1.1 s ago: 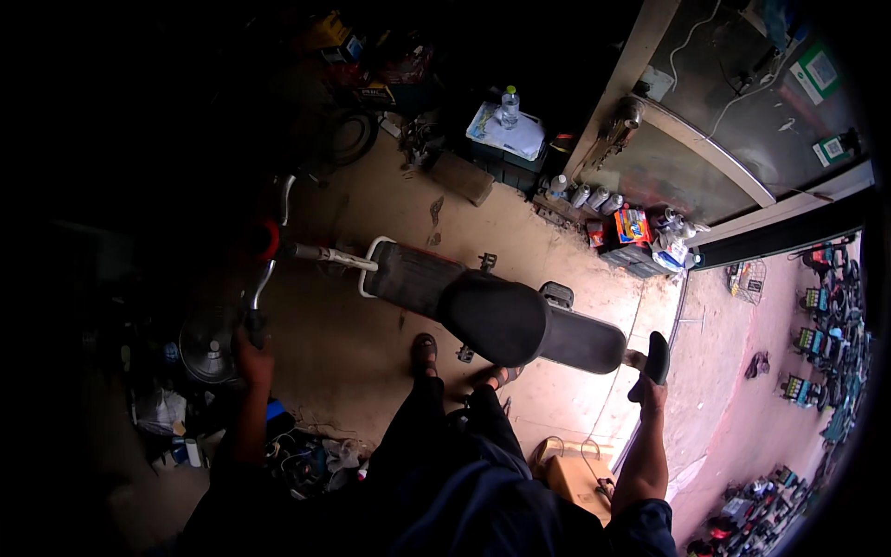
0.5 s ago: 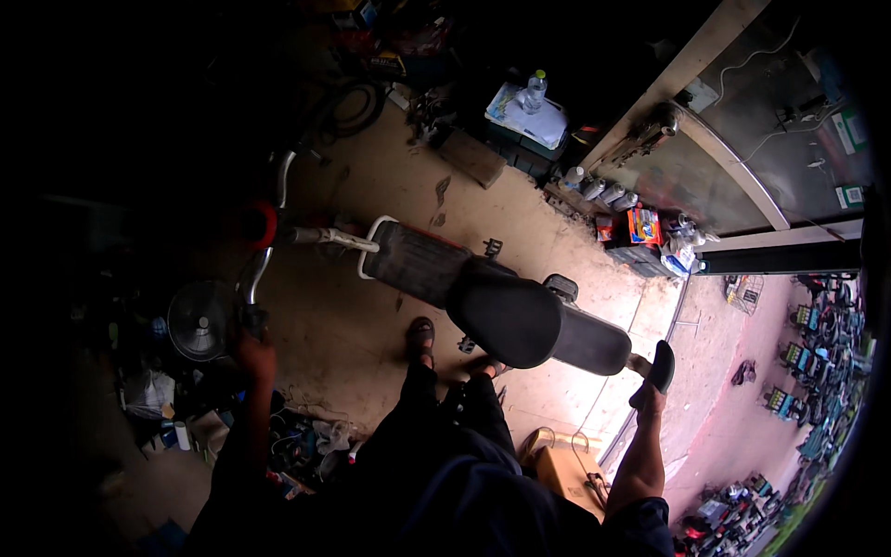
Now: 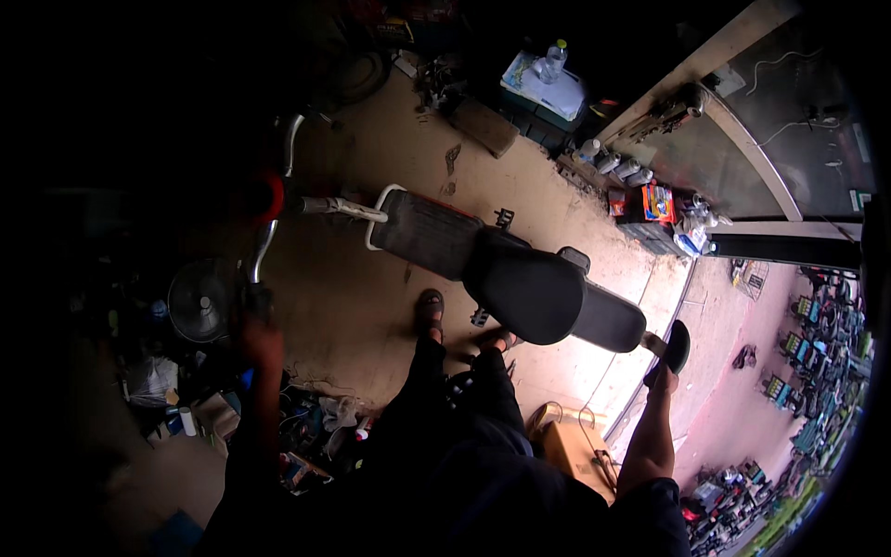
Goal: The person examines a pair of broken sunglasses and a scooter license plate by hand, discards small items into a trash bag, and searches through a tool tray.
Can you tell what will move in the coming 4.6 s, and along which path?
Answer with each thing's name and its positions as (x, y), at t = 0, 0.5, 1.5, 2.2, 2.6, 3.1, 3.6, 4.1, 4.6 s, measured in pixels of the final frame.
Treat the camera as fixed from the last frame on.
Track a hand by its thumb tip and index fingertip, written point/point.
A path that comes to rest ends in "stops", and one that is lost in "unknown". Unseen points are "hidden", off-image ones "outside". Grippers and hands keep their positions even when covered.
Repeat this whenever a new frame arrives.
left hand: (266, 310)/(242, 298) (267, 311)/(241, 298) (237, 317)/(228, 300) (193, 223)/(192, 224) (201, 219)/(200, 225) (239, 87)/(237, 93) (290, 33)/(292, 36) (363, 7)/(365, 10) outside/(377, 7)
right hand: (663, 357)/(660, 364) (648, 359)/(654, 382) (285, 248)/(311, 235) (278, 200)/(315, 203) (217, 90)/(231, 74) (281, 0)/outside (392, 7)/(402, 8) (420, 5)/(429, 1) outside

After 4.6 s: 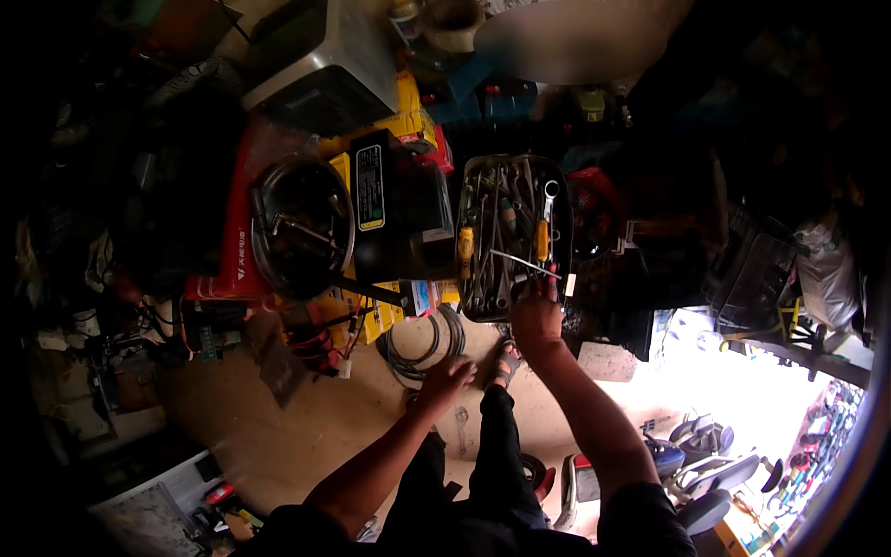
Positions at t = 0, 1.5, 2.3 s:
claw hammer: hidden (550, 265) (526, 421)
long metal socket wrench: (303, 231) (379, 461) (363, 403)
left hand: (472, 365)/(472, 364) (374, 485)/(377, 479) (337, 436)/(344, 434)
right hand: (523, 301)/(527, 293) (555, 255)/(554, 257) (521, 417)/(513, 416)

